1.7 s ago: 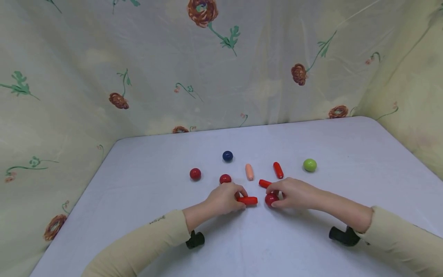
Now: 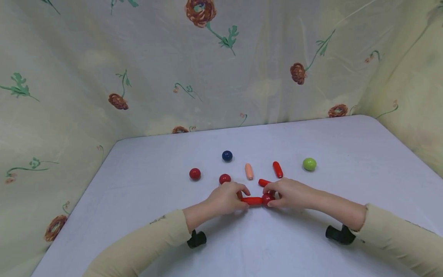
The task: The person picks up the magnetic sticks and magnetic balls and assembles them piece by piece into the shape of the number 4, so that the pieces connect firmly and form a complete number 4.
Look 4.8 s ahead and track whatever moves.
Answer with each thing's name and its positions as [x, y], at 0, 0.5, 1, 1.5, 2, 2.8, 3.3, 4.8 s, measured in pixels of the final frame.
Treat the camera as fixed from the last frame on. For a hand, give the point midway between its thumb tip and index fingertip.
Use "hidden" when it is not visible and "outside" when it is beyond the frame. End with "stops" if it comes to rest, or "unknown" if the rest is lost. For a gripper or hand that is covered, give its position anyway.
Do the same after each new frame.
red magnetic stick: [252, 201] [252, 201] [252, 201] [252, 201] [252, 201] [252, 201] [252, 201] [239, 200]
red magnetic ball: [268, 199] [268, 199] [268, 199] [268, 199] [268, 199] [268, 200] [268, 200] [246, 187]
red magnetic ball: [225, 179] [225, 179] [225, 180] [227, 183] [230, 197] [234, 202] [234, 201] [231, 215]
left hand: [252, 197] [233, 173] [232, 177] [235, 180] [237, 194] [240, 199] [241, 199] [236, 210]
right hand: [268, 198] [267, 198] [267, 198] [268, 198] [267, 198] [267, 198] [267, 198] [259, 179]

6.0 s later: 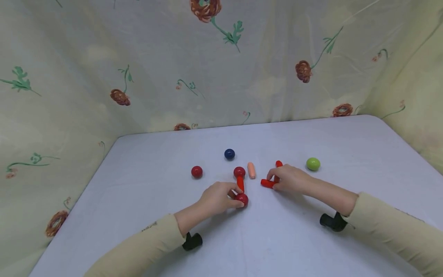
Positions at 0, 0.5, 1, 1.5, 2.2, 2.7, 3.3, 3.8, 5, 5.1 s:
red magnetic stick: [269, 184] [267, 188] [261, 195] [259, 198] stops
right hand: [272, 182] [270, 185] [265, 191] [263, 194] [261, 194] [262, 192] [286, 158] [308, 158] [306, 163] [304, 165]

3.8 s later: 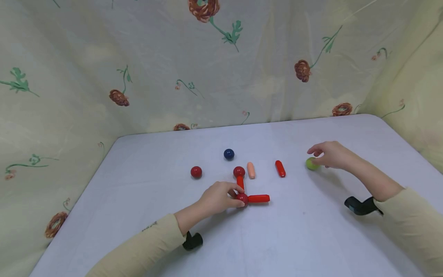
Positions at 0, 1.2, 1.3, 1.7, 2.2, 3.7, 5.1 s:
green magnetic ball: [312, 164] [309, 166] [306, 166] [295, 178] [282, 192] [276, 198] [268, 194]
right hand: [308, 157] [306, 163] [303, 164] [293, 175] [282, 188] [276, 194] [276, 169]

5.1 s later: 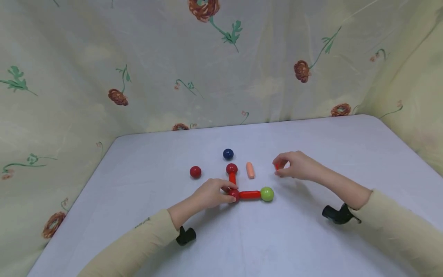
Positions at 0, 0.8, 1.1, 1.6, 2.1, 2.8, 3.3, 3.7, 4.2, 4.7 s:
red magnetic stick: [278, 167] [279, 169] [279, 170] [277, 179] [271, 175] [266, 178] stops
right hand: [275, 169] [278, 165] [278, 165] [276, 172] [271, 170] [266, 173] [265, 175] [266, 176] [266, 179] [266, 180]

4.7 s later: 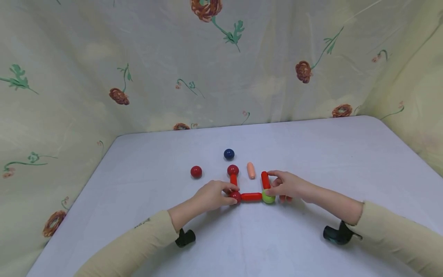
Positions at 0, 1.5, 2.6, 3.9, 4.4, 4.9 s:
red magnetic ball: [196, 172] [203, 162] [253, 157] [261, 165] [263, 167] [262, 169]
left hand: [241, 193] [211, 160] [256, 155] [264, 163] stops

